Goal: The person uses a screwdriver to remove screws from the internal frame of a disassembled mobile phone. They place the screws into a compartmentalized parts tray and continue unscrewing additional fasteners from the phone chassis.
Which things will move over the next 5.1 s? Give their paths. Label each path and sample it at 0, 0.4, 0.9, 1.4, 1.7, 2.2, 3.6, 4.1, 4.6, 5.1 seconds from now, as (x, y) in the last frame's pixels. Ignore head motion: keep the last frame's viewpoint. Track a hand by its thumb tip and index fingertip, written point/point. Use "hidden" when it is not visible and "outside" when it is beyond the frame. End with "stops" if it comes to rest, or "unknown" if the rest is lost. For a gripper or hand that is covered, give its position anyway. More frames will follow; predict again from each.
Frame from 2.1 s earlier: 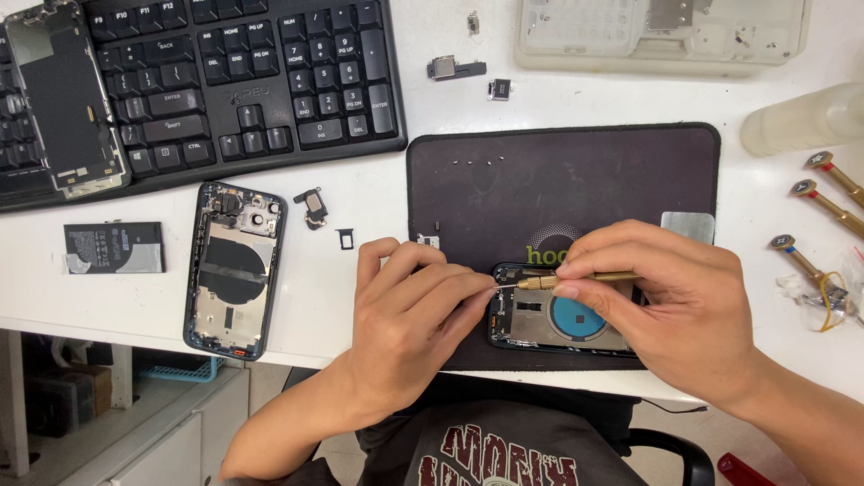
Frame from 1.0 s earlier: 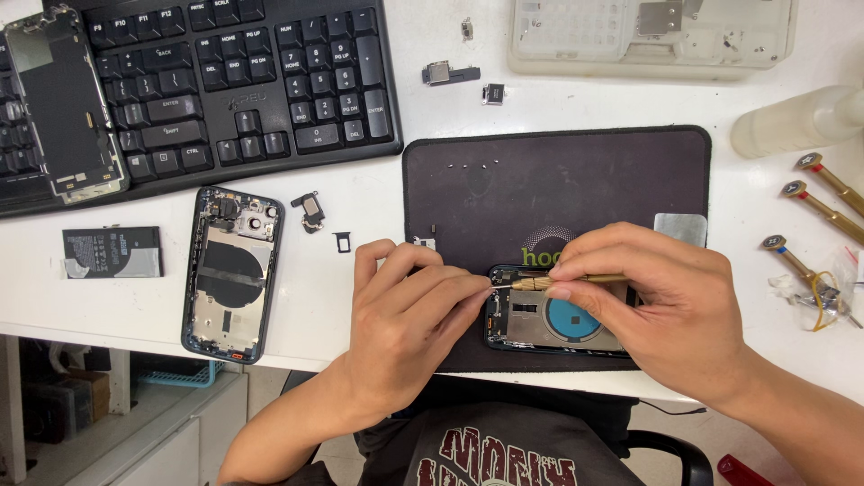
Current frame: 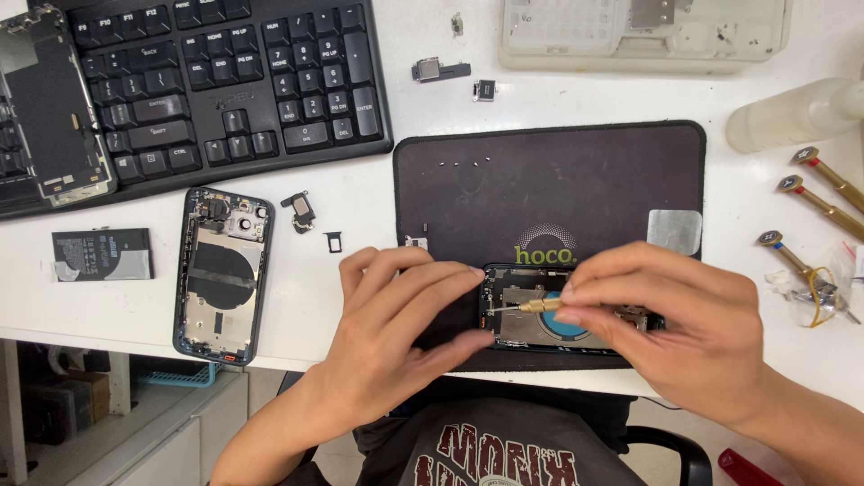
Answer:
plain gold screwdriver: (574, 305) (560, 325) (551, 321) (547, 320) (544, 320) (530, 319) (536, 322) (545, 322) (557, 324) (557, 324)
left hand: (489, 344)/(475, 275) (492, 363)/(494, 265) (493, 363)/(495, 264) (493, 363)/(495, 265) stops
right hand: (567, 313)/(572, 290) (564, 338)/(568, 318) (556, 336)/(567, 322) (553, 339)/(563, 322) (549, 336)/(561, 316) (547, 342)/(541, 311) (539, 339)/(541, 305) (539, 338)/(549, 302) stops

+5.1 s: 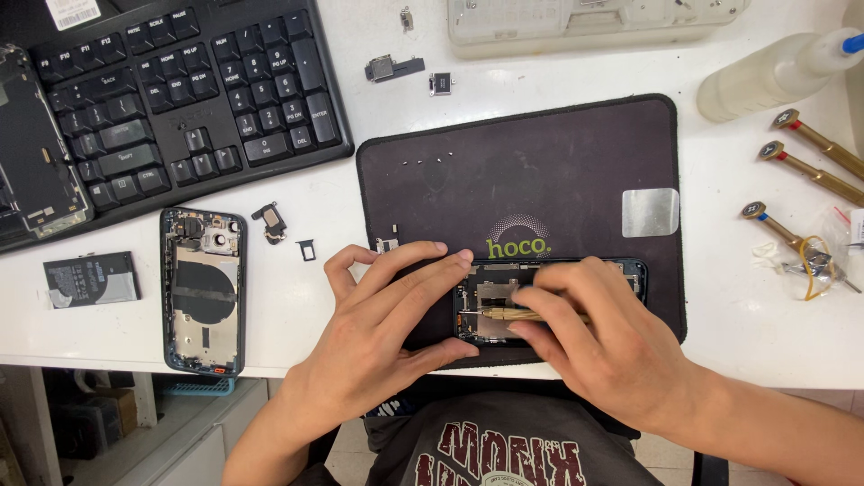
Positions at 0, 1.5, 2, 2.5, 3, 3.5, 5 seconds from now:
phone chassis with blue disc: (551, 302) (551, 304) (548, 307) (546, 326) (535, 316) (523, 276) (542, 267)
plain gold screwdriver: (535, 316) (510, 314) (505, 316) (730, 328) (757, 315) (731, 311) (600, 379)
left hand: (473, 362)/(463, 267) (478, 358)/(464, 260) (476, 360)/(462, 265) (469, 377)/(468, 287) (471, 386)/(465, 304) (559, 368)/(464, 283) (529, 376)/(518, 327)
right hand: (517, 332)/(525, 297) (519, 320)/(523, 306) (512, 320)/(533, 314) (706, 323)/(735, 313) (756, 324)/(767, 315) (714, 293)/(738, 295) (568, 363)/(549, 324)

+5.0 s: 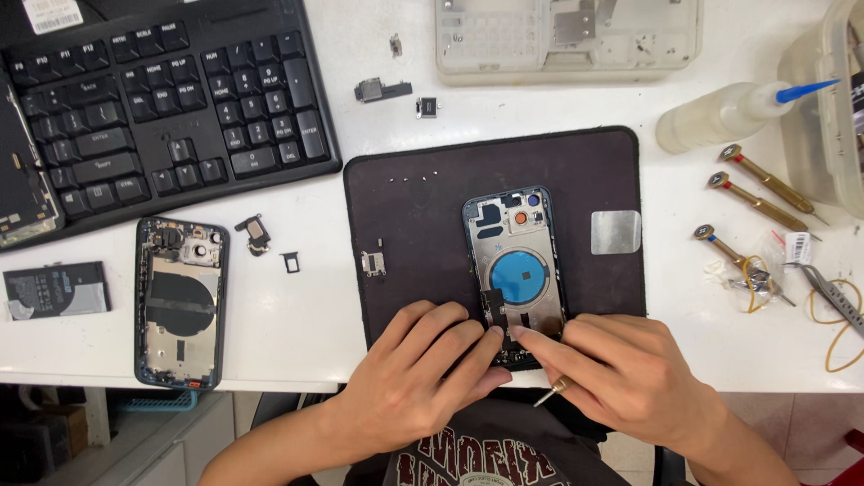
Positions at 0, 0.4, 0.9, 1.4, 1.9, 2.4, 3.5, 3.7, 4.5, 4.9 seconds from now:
plain gold screwdriver: (570, 379) (571, 392) (572, 388) (569, 387) (566, 388) (558, 392) (562, 390) (563, 390) (601, 394) (657, 353)
left hand: (505, 379)/(494, 332) (489, 387)/(501, 359) (483, 386)/(493, 359) (481, 405)/(491, 361) (486, 381)/(497, 353) (486, 385)/(495, 358) (474, 386)/(491, 360) (479, 384)/(494, 358) (449, 395)/(459, 374) (341, 309)/(325, 287)
right hand: (541, 366)/(523, 329) (553, 382)/(537, 348) (552, 370)/(539, 346) (553, 374)/(539, 346) (553, 375)/(536, 348) (546, 372)/(527, 352) (549, 377)/(531, 353) (548, 376)/(532, 351) (565, 368)/(558, 341) (619, 327)/(634, 298)

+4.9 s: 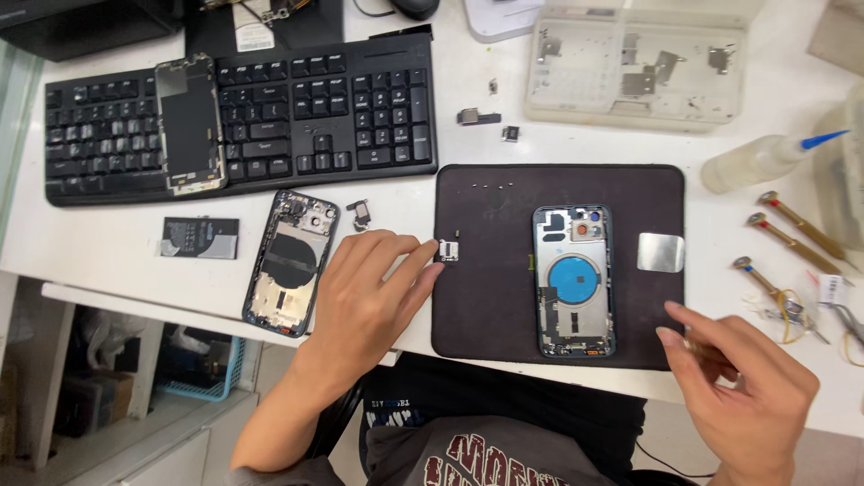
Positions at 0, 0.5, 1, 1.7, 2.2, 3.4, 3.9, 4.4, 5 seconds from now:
plain gold screwdriver: (702, 351) (702, 320) (710, 315) (711, 311) (723, 316) (713, 291) stops
small silver metal bracket: (493, 86) (493, 86) (493, 86) (493, 86) hidden (582, 380) (577, 385) (578, 392) (630, 307)
left hand: (434, 269)/(429, 245) (438, 269)/(437, 243) (437, 209)/(436, 185) (467, 103)/(475, 98) (483, 98)/(475, 100) (567, 390)/(571, 372) (560, 389)/(563, 378) (568, 412)/(568, 378) (546, 359)/(551, 330)
right hand: (667, 333)/(682, 306) (679, 306)/(701, 285) (684, 304)/(705, 283) (688, 300)/(708, 282) (692, 298)/(713, 286) (578, 388)/(596, 364) (585, 392)/(594, 370) (583, 394)/(596, 373) (646, 320)/(649, 307)

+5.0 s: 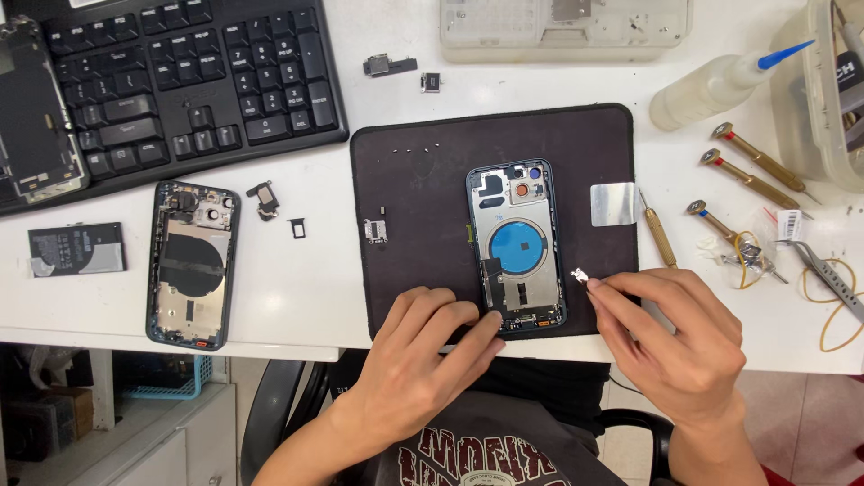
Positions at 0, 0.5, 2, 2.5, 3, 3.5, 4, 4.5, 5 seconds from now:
phone chassis with blue disc: (516, 246) (514, 249) (523, 240) (530, 242) (539, 240) (544, 245) (543, 243) (534, 241) (532, 243)
gold screwdriver with blue band: (732, 236) (732, 236) (747, 246) (807, 304) (551, 156) (433, 114) (475, 123) (571, 325) (545, 318)
left hand: (493, 346)/(494, 316) (475, 351)/(486, 317) (469, 333)/(482, 311) (471, 338)/(491, 313) (464, 343)/(474, 319) (465, 350)/(469, 324) (466, 350)/(471, 326) (461, 338)/(480, 306) (462, 338)/(481, 309)
right hand: (597, 288)/(599, 276) (516, 334)/(514, 314) (727, 239)/(744, 231) (822, 295)/(844, 298) (527, 169)/(570, 88) (425, 131)/(426, 62) (471, 146)/(492, 43) (565, 336)/(570, 302) (544, 335)/(563, 300)

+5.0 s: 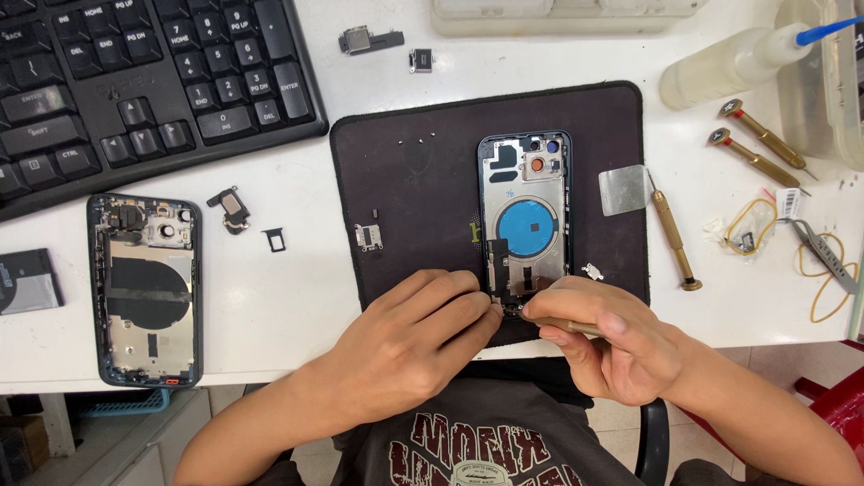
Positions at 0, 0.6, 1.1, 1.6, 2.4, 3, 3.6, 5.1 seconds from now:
gold screwdriver with blue band: (574, 325) (579, 320) (578, 330) (578, 332) (561, 325) (547, 324) (590, 343) (580, 337)
left hand: (471, 343)/(492, 311) (481, 343)/(490, 313) (495, 341)/(487, 325) (495, 341)/(485, 321) (475, 343)/(488, 311) (479, 340)/(489, 311) (499, 349)/(487, 319) (487, 340)/(482, 324)
right hand: (556, 331)/(603, 309) (565, 329)/(602, 292) (570, 346)/(579, 312) (562, 345)/(566, 308) (541, 331)/(588, 309) (527, 335)/(559, 320) (589, 357)/(562, 320) (580, 346)/(613, 317)

